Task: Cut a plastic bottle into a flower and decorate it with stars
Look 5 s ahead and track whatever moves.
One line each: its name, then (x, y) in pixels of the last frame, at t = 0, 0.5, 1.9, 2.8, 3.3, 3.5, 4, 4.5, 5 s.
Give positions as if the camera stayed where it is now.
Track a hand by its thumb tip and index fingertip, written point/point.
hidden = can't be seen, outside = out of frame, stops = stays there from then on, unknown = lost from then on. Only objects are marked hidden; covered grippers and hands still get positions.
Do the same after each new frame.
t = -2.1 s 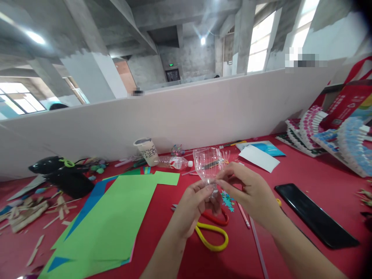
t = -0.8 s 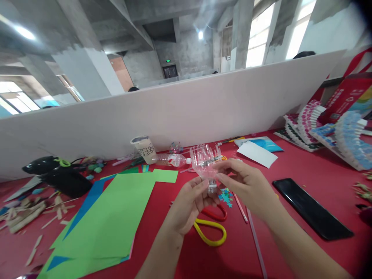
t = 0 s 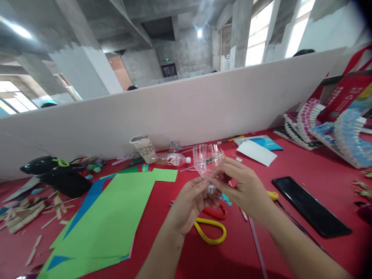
left hand: (209, 179)/(216, 186) (208, 179)/(216, 184) (207, 180)/(218, 188) (207, 183)/(211, 179) (207, 182)/(215, 185) (207, 182)/(214, 186) (214, 185)/(216, 184) (211, 184)/(217, 188) (213, 186)/(218, 189)
right hand: (216, 179)/(213, 183) (218, 173)/(216, 177) (216, 177)/(216, 183) (229, 172)/(227, 176) (220, 175)/(213, 176) (219, 176)/(212, 176) (221, 173)/(216, 170) (224, 176)/(211, 164) (224, 172)/(218, 168)

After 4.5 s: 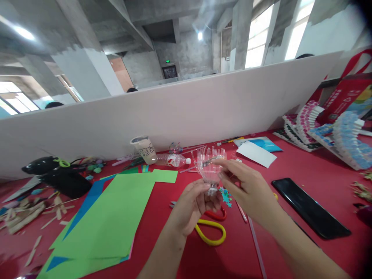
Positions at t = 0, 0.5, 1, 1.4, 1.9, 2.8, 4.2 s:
clear plastic bottle top cut into strips: (210, 167) (212, 168) (211, 167) (208, 166) (208, 165) (209, 165) (199, 165)
left hand: (210, 185)/(217, 189) (212, 187)/(218, 190) (210, 185)/(217, 189) (210, 184)/(216, 188) (210, 184)/(216, 188) (211, 183)/(215, 182) (207, 183)/(205, 171)
right hand: (223, 177)/(211, 165) (223, 173)/(218, 169) (218, 178)/(217, 183) (217, 179)/(214, 183) (215, 178)/(218, 184) (217, 178)/(217, 184) (214, 184)/(213, 189)

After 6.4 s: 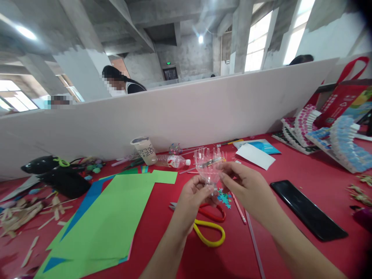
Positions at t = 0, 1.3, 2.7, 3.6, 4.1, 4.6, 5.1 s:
right hand: (222, 174)/(217, 170) (217, 179)/(216, 179) (221, 188)/(218, 187) (222, 182)/(213, 178) (222, 176)/(218, 176) (221, 176)/(219, 176) (222, 178)/(222, 182)

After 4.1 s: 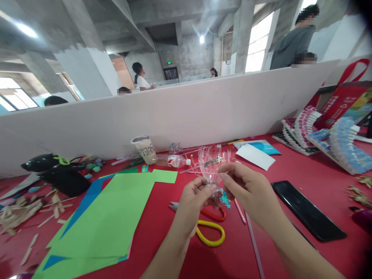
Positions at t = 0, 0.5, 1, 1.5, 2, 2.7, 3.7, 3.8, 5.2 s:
clear plastic bottle top cut into strips: (212, 167) (212, 167) (212, 166) (210, 166) (208, 165) (210, 165) (204, 167) (206, 168) (217, 162)
left hand: (216, 185)/(217, 185) (216, 185)/(215, 184) (215, 184)/(215, 185) (214, 183)/(212, 187) (212, 182)/(211, 185) (214, 182)/(214, 183) (214, 186)/(211, 176) (218, 188)/(215, 176) (221, 178)/(225, 179)
right hand: (223, 175)/(219, 176) (222, 175)/(220, 176) (223, 178)/(223, 182) (216, 181)/(215, 185) (213, 183)/(215, 190) (216, 183)/(216, 186) (215, 192)/(217, 185) (215, 190)/(220, 184) (229, 168)/(224, 170)

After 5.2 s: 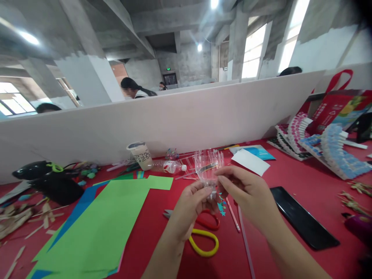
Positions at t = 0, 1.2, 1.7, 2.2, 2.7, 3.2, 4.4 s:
right hand: (220, 177)/(216, 179) (215, 182)/(213, 184) (212, 183)/(214, 191) (213, 181)/(214, 187) (224, 176)/(219, 175) (222, 174)/(217, 174) (213, 181)/(214, 189)

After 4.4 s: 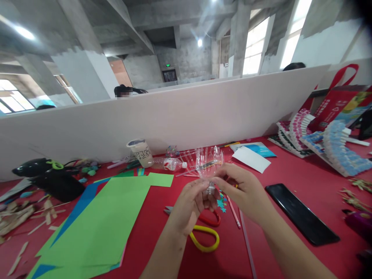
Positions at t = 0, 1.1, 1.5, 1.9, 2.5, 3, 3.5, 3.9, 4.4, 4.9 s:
left hand: (209, 182)/(215, 188) (210, 185)/(208, 177) (211, 183)/(214, 181) (211, 183)/(214, 182) (212, 181)/(210, 183) (214, 183)/(215, 183) (211, 183)/(214, 181) stops
right hand: (214, 178)/(215, 186) (220, 180)/(218, 182) (221, 178)/(212, 174) (221, 177)/(214, 174) (214, 180)/(216, 187) (216, 179)/(215, 184) (224, 174)/(217, 175) stops

